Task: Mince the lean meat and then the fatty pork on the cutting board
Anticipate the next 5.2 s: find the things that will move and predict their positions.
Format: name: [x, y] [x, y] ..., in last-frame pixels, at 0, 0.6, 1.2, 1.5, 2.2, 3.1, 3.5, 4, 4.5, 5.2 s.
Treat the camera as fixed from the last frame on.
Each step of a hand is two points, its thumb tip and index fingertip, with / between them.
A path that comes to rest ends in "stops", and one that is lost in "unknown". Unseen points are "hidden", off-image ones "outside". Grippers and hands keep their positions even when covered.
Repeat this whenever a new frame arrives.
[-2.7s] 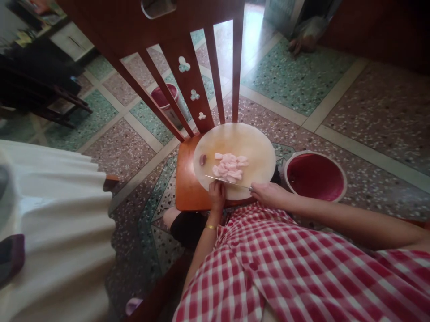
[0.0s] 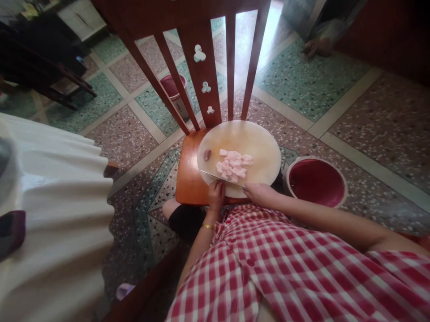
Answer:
kitchen knife: [223, 179] [212, 175] [212, 176] [230, 177] [223, 178] [229, 177] [231, 172] [258, 169] [256, 169] [260, 159]
left hand: [223, 186]/[224, 183] [222, 186]/[223, 183] [222, 186]/[223, 183] [222, 187]/[223, 183] [221, 186]/[222, 184] [221, 187]/[223, 185] [226, 185]/[226, 180] [234, 155]/[235, 156] [225, 160]/[225, 166] [240, 166]/[234, 155]
right hand: [243, 190]/[244, 188] [232, 187]/[231, 178] [232, 188]/[232, 181] [249, 193]/[251, 190] [242, 191]/[242, 187] [249, 192]/[251, 191] [252, 187]/[254, 187] [279, 189]/[282, 192] [280, 178]/[283, 177] [274, 178]/[276, 180]

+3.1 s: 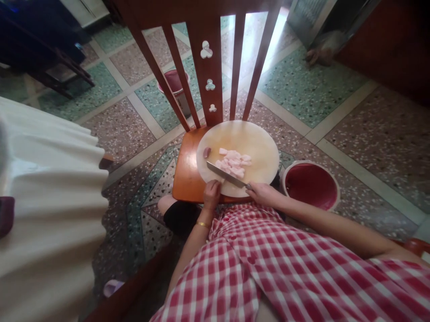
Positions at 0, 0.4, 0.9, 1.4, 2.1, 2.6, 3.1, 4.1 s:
kitchen knife: [228, 176] [231, 171] [258, 170] [256, 170] [260, 159] [265, 154] [255, 157] [232, 147]
left hand: [220, 186]/[222, 184] [225, 184]/[225, 179] [234, 154]/[235, 155] [226, 158]/[225, 164] [240, 166]/[235, 155] [246, 150]/[246, 152] [233, 155]/[230, 154] [235, 158]/[235, 152]
right hand: [247, 192]/[249, 191] [251, 187]/[253, 187] [278, 190]/[280, 193] [278, 180]/[281, 179] [273, 179]/[274, 181] [276, 175]/[276, 178] [267, 176]/[268, 177] [246, 161]/[247, 160]

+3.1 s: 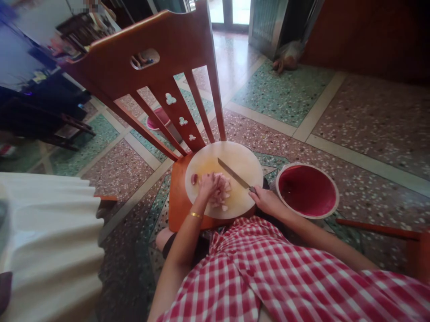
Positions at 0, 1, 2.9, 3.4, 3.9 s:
kitchen knife: [236, 176] [215, 170] [208, 176] [214, 182] [211, 167]
pile of pale fatty pork pieces: [219, 190] [216, 191] [203, 204] stops
left hand: [218, 177]/[216, 176] [220, 180]/[219, 174] [192, 203]/[192, 197] stops
right hand: [251, 193]/[253, 193] [229, 182]/[232, 180] [229, 191]/[220, 179] [230, 192]/[223, 181] [231, 185]/[224, 172]

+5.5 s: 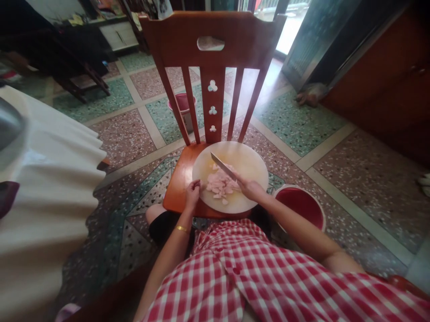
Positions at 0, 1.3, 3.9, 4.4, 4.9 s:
kitchen knife: [226, 169] [233, 165] hidden hidden [232, 153]
pile of pale fatty pork pieces: [222, 183] [224, 167] hidden hidden [229, 171]
left hand: [198, 185]/[199, 179] [199, 188]/[199, 182] [189, 188]/[184, 188] [189, 194]/[187, 193] unknown
right hand: [237, 181]/[233, 169] [248, 182]/[244, 169] unknown

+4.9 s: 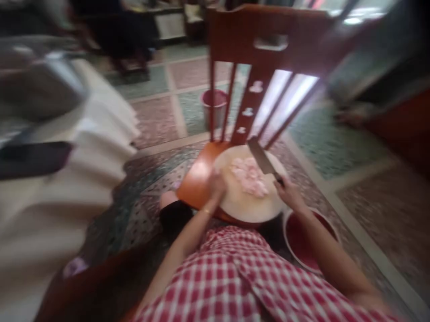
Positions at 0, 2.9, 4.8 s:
kitchen knife: [263, 161] [258, 183] [253, 179]
right hand: [272, 183]/[273, 177] [265, 203]/[262, 184] [263, 198]/[259, 184]

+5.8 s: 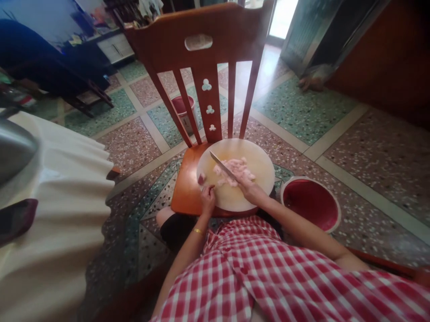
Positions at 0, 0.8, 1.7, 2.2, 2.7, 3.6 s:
kitchen knife: [225, 168] hidden [219, 176] [217, 174] [235, 163] [235, 159]

